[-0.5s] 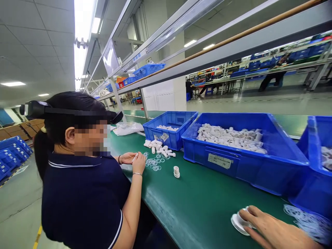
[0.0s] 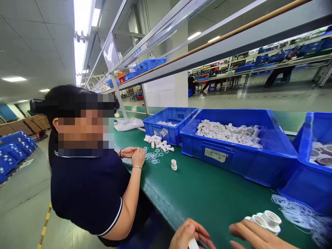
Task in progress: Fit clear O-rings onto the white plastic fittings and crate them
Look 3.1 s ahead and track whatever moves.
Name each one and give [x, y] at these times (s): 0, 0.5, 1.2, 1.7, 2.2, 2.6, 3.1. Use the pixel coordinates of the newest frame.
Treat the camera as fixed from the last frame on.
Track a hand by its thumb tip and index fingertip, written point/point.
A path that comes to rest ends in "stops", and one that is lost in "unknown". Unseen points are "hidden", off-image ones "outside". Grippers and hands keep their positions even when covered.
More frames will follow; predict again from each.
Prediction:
white threaded plastic fitting: [174, 165] [174, 165] [174, 165] [177, 168] [197, 181] [221, 197] [221, 197]
white plastic ring nut: [193, 244] [202, 216] [177, 157] [178, 167] [196, 182] [220, 201] [220, 201]
white plastic ring nut: hidden [191, 230] [182, 213] [180, 211] [179, 209] [185, 214] [178, 172]
white plastic ring nut: hidden [195, 241] [185, 215] [186, 216] [186, 216] [179, 210] [177, 206]
left hand: [179, 194]/[187, 205] [184, 201]/[198, 209] [191, 215]/[192, 209] [179, 180]/[171, 182] [188, 182]/[188, 186] [176, 194]/[183, 197] [173, 192]/[180, 196]

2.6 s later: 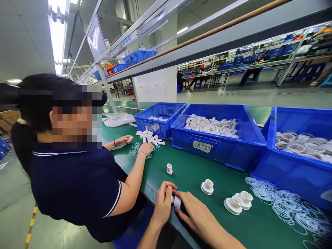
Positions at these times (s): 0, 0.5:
white plastic ring nut: [177, 203] [170, 164]
right hand: [180, 210]/[173, 196] [171, 168]/[172, 168]

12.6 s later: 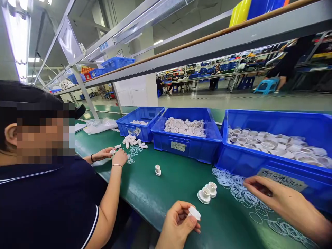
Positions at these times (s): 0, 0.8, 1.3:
white threaded plastic fitting: [193, 216] [177, 205] [170, 205]
left hand: [197, 217]/[196, 210] [177, 203]/[176, 200] [166, 199]/[167, 200]
right hand: [237, 182]/[237, 185] [179, 199]/[186, 210] [182, 195]/[182, 201]

